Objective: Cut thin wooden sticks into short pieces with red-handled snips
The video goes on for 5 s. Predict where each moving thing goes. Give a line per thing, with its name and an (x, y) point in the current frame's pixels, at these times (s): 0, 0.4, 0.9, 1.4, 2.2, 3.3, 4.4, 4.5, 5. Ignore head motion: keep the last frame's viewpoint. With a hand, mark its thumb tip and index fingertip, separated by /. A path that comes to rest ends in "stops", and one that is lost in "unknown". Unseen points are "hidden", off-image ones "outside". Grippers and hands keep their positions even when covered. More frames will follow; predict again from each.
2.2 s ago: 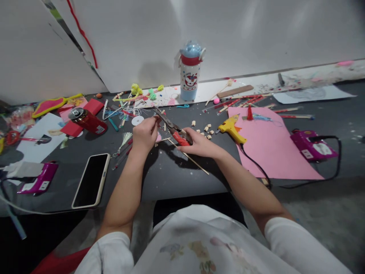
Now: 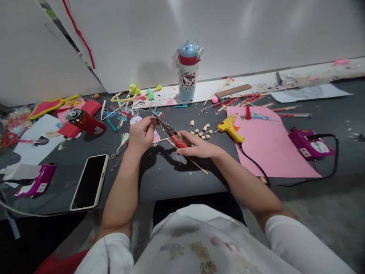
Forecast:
red-handled snips: (172, 132) (172, 132) (173, 132) (174, 133) (177, 124) hidden (172, 125) (172, 125) (175, 124)
left hand: (155, 122)/(158, 126) (155, 123)/(154, 132) (158, 123)/(156, 128) (157, 124)/(154, 131) (143, 112)/(146, 112) (147, 111)/(160, 118) (182, 133)/(178, 134) (182, 133)/(178, 134) (173, 128)/(175, 127)
right hand: (176, 152)/(176, 142) (177, 152)/(177, 135) (179, 152)/(179, 135) (180, 154)/(182, 140) (176, 139)/(177, 136) unknown

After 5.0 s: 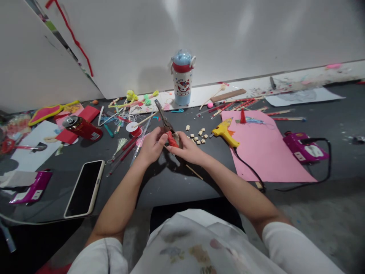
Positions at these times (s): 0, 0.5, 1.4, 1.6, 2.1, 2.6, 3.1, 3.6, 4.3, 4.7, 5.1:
thin wooden stick: (146, 119) (147, 126) (153, 123) (152, 122) (152, 114) (148, 118) (148, 118) (148, 119) (155, 125) stops
left hand: (167, 134)/(169, 132) (150, 128)/(150, 123) (147, 133)/(152, 134) (149, 130)/(152, 133) (172, 136)/(173, 130) (174, 138)/(175, 133) (174, 139)/(175, 133) (162, 132)/(161, 128) (150, 133)/(155, 135) stops
right hand: (167, 148)/(170, 138) (172, 151)/(175, 136) (173, 155)/(175, 139) (172, 154)/(175, 142) (171, 142)/(172, 140) (168, 147)/(169, 144) (168, 147)/(169, 143) (171, 146)/(175, 137) (174, 154)/(176, 138) stops

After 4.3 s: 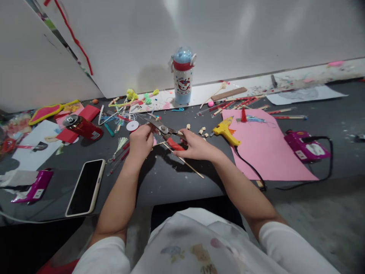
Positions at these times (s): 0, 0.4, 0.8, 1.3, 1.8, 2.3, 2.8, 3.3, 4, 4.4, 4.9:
thin wooden stick: (155, 124) (155, 124) (155, 124) (155, 123) (155, 123) (155, 123) (154, 122) (154, 124) (155, 124) (154, 124) (149, 118)
left hand: (150, 132)/(155, 133) (149, 133)/(156, 135) (149, 132)/(155, 135) (149, 133)/(156, 135) (149, 133)/(157, 135) (150, 134)/(160, 130) (151, 130)/(155, 135) (151, 132)/(156, 134) (150, 136)/(155, 137) (150, 135)/(154, 137) (151, 126)/(150, 119)
right hand: (175, 153)/(177, 137) (175, 154)/(176, 137) (174, 153)/(175, 139) (174, 155)/(175, 140) (176, 156)/(176, 141) (177, 158)/(176, 142) (174, 154)/(175, 142) (174, 157)/(174, 143) (176, 159)/(176, 145) (175, 159)/(175, 144) (174, 149)/(175, 140)

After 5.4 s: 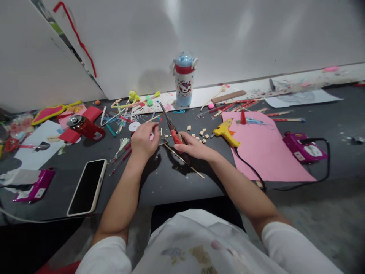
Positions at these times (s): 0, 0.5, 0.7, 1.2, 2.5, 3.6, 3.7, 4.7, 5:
thin wooden stick: (152, 119) (150, 120) (148, 123) (145, 124) (146, 121) (153, 120) stops
left hand: (158, 130)/(160, 125) (164, 131)/(165, 126) (173, 137)/(174, 130) (173, 135)/(170, 128) (179, 142)/(174, 129) (151, 127)/(153, 124) (151, 126)/(153, 125) (150, 127)/(152, 129) (158, 127)/(155, 125)
right hand: (174, 145)/(176, 142) (173, 145)/(175, 143) (171, 147)/(173, 144) (169, 150)/(170, 137) (171, 151)/(172, 137) (178, 151)/(177, 136) (178, 151)/(177, 135) (175, 152)/(176, 138) (174, 148)/(178, 136)

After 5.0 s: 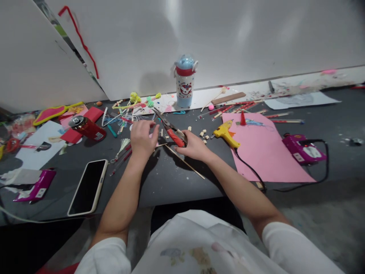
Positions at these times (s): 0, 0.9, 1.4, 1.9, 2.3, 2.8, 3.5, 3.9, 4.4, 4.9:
thin wooden stick: (153, 119) (146, 121) (146, 122) (150, 121) (151, 122) (154, 122) (152, 124) (152, 124) (153, 121) (143, 127)
left hand: (159, 127)/(157, 126) (183, 146)/(178, 131) (183, 146)/(178, 132) (173, 136)/(169, 126) (152, 126)/(151, 122) (152, 127)/(154, 128) (150, 127)/(153, 127) (151, 126)/(154, 127) (158, 127)/(154, 128) (181, 145)/(176, 133)

